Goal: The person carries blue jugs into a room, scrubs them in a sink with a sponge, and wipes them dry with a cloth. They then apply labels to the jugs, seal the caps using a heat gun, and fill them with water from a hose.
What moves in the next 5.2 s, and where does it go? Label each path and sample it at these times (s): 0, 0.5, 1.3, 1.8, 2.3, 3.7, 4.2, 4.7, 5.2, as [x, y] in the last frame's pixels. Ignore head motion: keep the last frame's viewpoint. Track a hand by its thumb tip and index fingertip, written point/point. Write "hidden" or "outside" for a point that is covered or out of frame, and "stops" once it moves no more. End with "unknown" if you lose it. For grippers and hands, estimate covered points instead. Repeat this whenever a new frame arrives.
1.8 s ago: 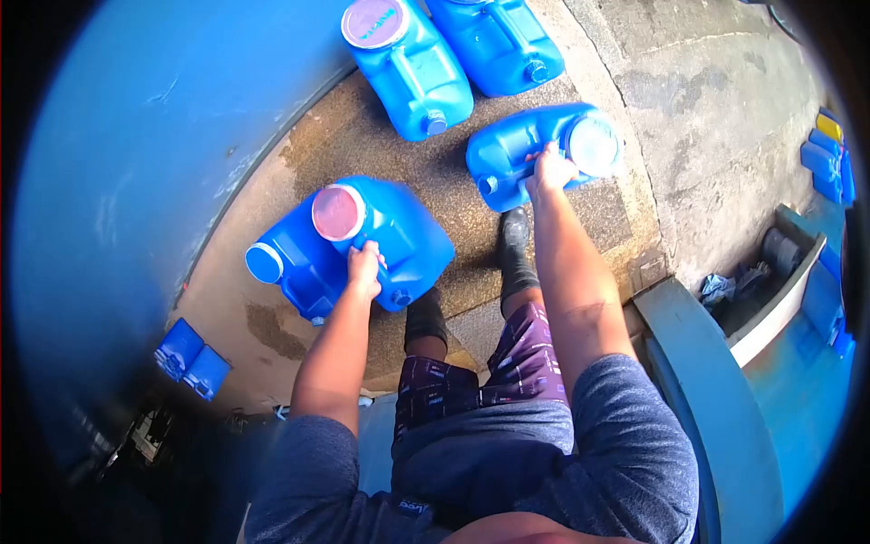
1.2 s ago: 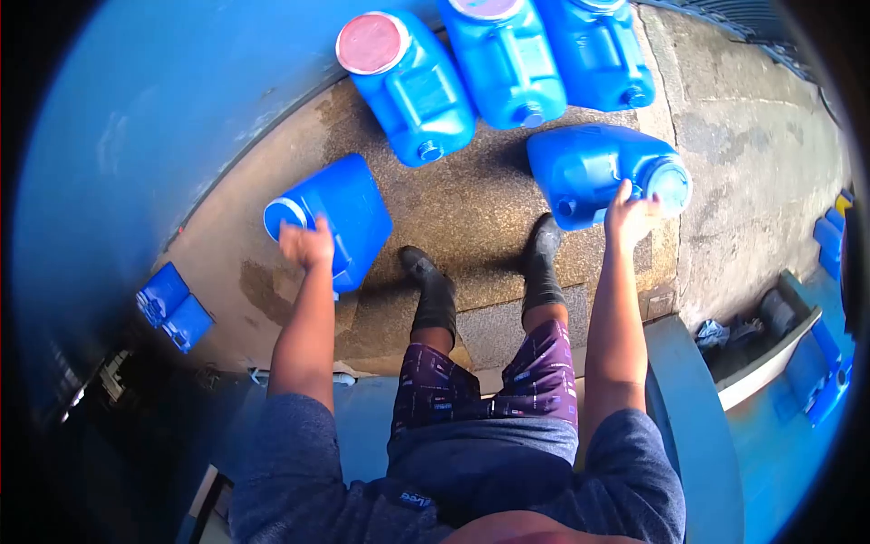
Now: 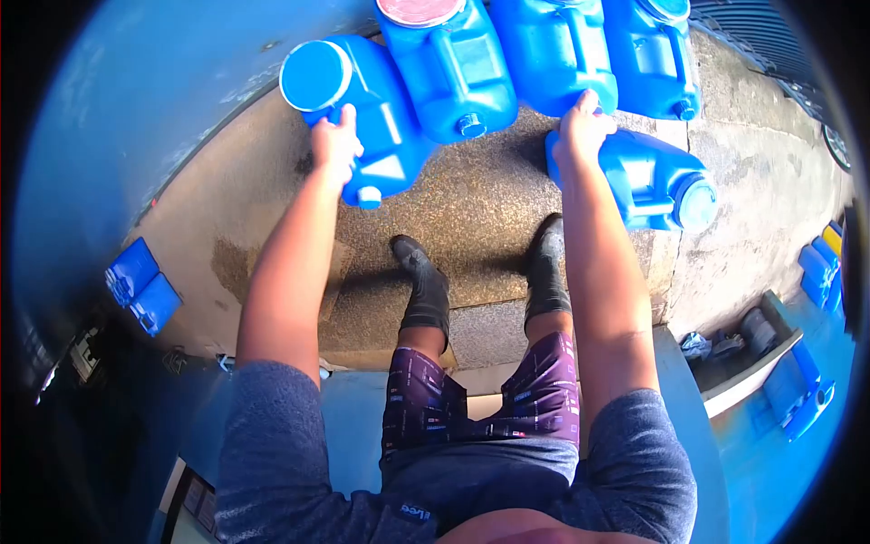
blue jug with blue cap: [360, 120] [361, 99] [361, 99] [361, 99] [361, 99] [361, 99] hidden hidden hidden
blue jug with lilac cap: [557, 52] [520, 37] [520, 37] [520, 37] [520, 37] [520, 37] hidden hidden hidden
blue jug with orange spigot: hidden hidden [589, 473] [589, 473] [589, 473] [571, 472] [537, 508] [476, 533] [389, 539]
round white jug cap: hidden hidden [601, 489] [601, 489] [601, 489] [564, 489] [548, 524] outside outside
left hand: [353, 104]/[353, 120] [365, 411]/[352, 404] [613, 508]/[617, 501] [594, 524]/[594, 520] [586, 522]/[587, 520] [487, 541]/[485, 539] [519, 526]/[522, 525] outside outside
right hand: [591, 90]/[595, 114] [621, 379]/[623, 372] [477, 466]/[476, 464] [465, 486]/[467, 483] [488, 525]/[484, 522] [562, 495]/[560, 494] [533, 534]/[535, 531] outside outside

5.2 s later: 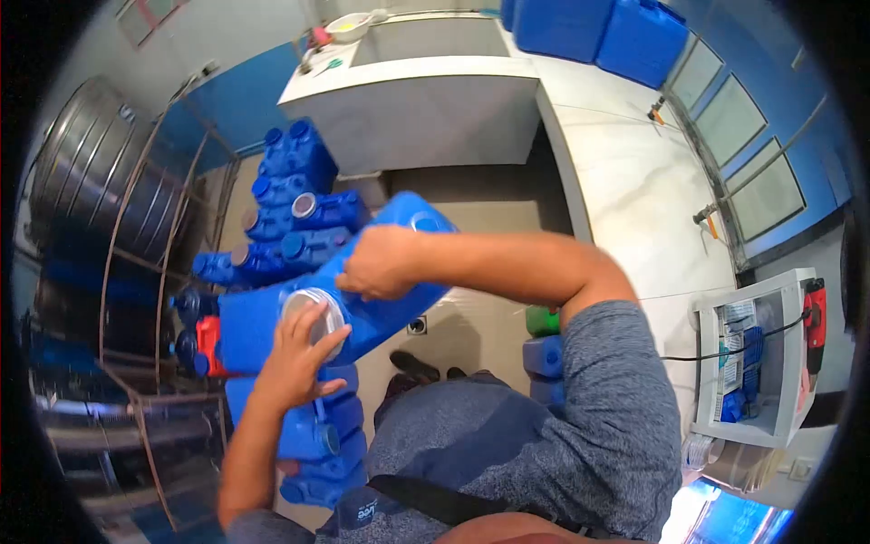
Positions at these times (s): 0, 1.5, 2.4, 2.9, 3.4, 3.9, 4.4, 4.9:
blue jug with orange spigot: [374, 283] [437, 41] [444, 28] [432, 23] [432, 46] [450, 48] stops
round white jug cap: [311, 321] [378, 78] stops
yellow and green sponge: hidden outside [339, 8] [330, 19] outside outside outside outside
left hand: [333, 382]/[340, 331] [401, 31]/[388, 35] [419, 20]/[419, 17] [407, 22]/[408, 21] [410, 21]/[408, 20] [442, 11]/[438, 10] [443, 9]/[438, 11] [432, 12]/[425, 13]
right hand: [371, 298]/[360, 279] [435, 12]/[441, 11] [347, 19]/[349, 17] [339, 29]/[342, 20] outside [442, 5]/[442, 5] stops

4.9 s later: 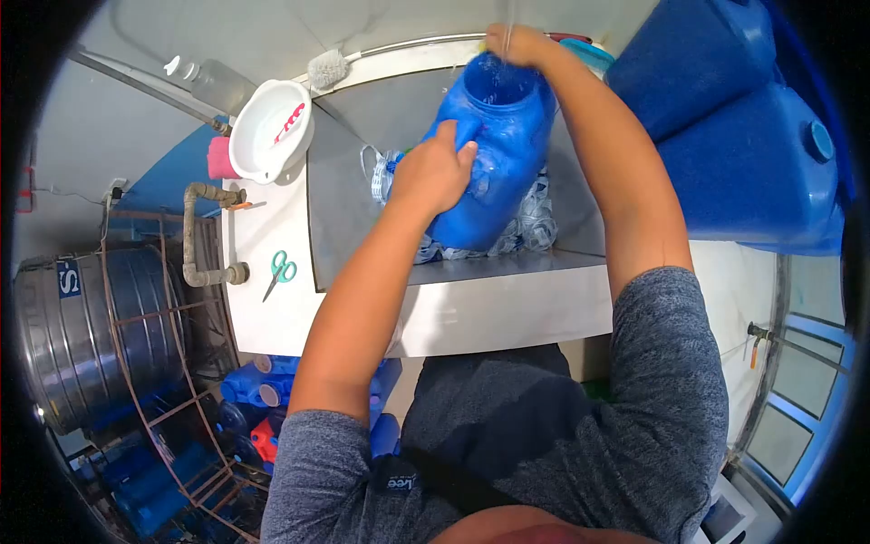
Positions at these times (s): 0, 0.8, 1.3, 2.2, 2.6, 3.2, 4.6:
blue jug with orange spigot: [492, 156] [472, 178] [466, 179] [409, 212] [428, 213] [493, 176] [490, 164]
yellow and green sponge: [483, 46] [474, 84] [489, 107] [478, 170] [489, 96] [499, 17] hidden
left hand: [468, 146]/[446, 129] [479, 105]/[461, 99] [457, 100]/[425, 83] [253, 225]/[293, 246] [250, 249]/[304, 283] [499, 101]/[460, 85] [509, 106]/[497, 90]
right hand: [480, 52]/[489, 51] [486, 82]/[489, 66] [478, 119]/[491, 112] [468, 184]/[466, 151] [528, 109]/[507, 123] [479, 27]/[479, 18] [477, 29]/[481, 28]

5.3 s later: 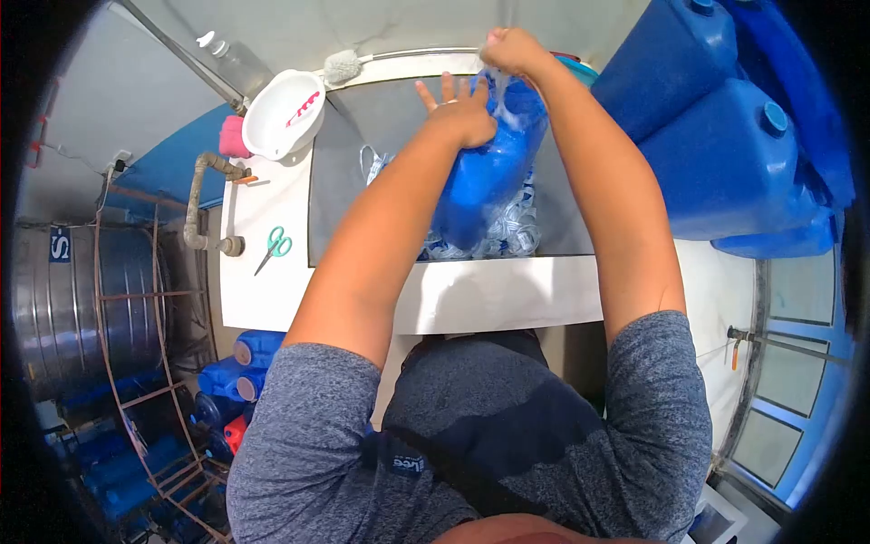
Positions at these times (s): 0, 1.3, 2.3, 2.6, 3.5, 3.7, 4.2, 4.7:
blue jug with orange spigot: [489, 163] [430, 203] [432, 176] [443, 159] [627, 267] [650, 307] [652, 403] [632, 374]
pink and white toothbrush: [302, 109] [302, 109] [302, 109] [301, 106] [541, 130] [559, 185] [541, 302] [679, 291]
left hand: [492, 122]/[486, 90] [428, 162]/[410, 126] [327, 307]/[307, 264] [288, 138]/[283, 114] [565, 215]/[574, 193] [571, 281]/[581, 262] [598, 376]/[623, 392] [534, 381]/[567, 343]
right hand: [473, 48]/[484, 54] [304, 68]/[300, 53] [434, 153]/[460, 151] [514, 156]/[533, 143] [652, 328]/[669, 308] [700, 359]/[720, 336] [618, 332]/[636, 292] [728, 341]/[708, 328]

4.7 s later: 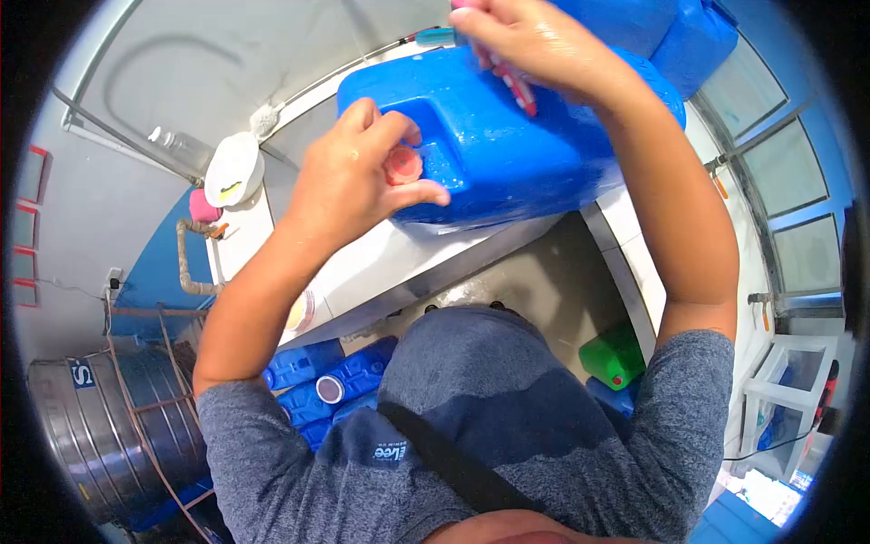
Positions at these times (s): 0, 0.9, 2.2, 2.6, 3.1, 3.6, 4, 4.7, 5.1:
blue jug with orange spigot: [503, 136] [465, 140] [498, 127] [470, 105] [446, 102] [395, 115] [368, 127] [366, 135] [370, 138]
pink and white toothbrush: [506, 71] [396, 171] [416, 116] [644, 194] [518, 132] [439, 64] [360, 44] [375, 66] [366, 62]
left hand: [422, 185]/[417, 134] [408, 180]/[331, 95] [411, 169]/[323, 105] [365, 62]/[349, 24] [360, 27]/[370, 42] [394, 62]/[390, 51] [342, 98]/[332, 93] [345, 105]/[335, 99] [333, 99]/[318, 104]
right hand: [478, 22]/[484, 40] [385, 109]/[408, 91] [366, 112]/[384, 93] [649, 170]/[654, 173] [489, 130]/[509, 90] [394, 83]/[393, 78] [336, 50]/[338, 47] [346, 82]/[354, 79] [338, 62]/[339, 64]

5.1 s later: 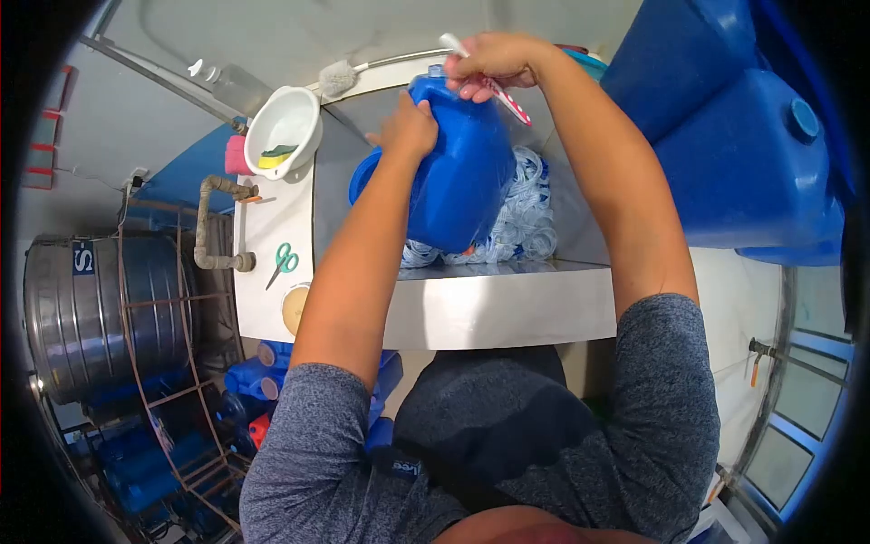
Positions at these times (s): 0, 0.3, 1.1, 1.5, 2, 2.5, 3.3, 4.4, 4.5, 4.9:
blue jug with orange spigot: [455, 170] [482, 164] [501, 172] [487, 157] [492, 160] [437, 200] [495, 176] [483, 143] [480, 138] [483, 147]
pink and white toothbrush: [489, 82] [487, 74] [513, 77] [555, 166] [497, 54] [304, 102] [291, 140] stops
left hand: [428, 103]/[405, 96] [517, 135]/[509, 113] [527, 128]/[521, 93] [509, 90]/[500, 72] [502, 140]/[490, 106] [436, 193]/[425, 165] [504, 156]/[475, 127] [526, 166]/[483, 127] [524, 165]/[481, 123] [488, 158]/[461, 123]
right hand: [450, 65]/[451, 65] [453, 22]/[451, 36] [499, 92]/[513, 99] [548, 183]/[551, 172] [462, 35]/[472, 38] [312, 115]/[320, 110] [483, 67]/[491, 67] [457, 83]/[464, 81] [459, 81]/[464, 80] [446, 85]/[461, 90]

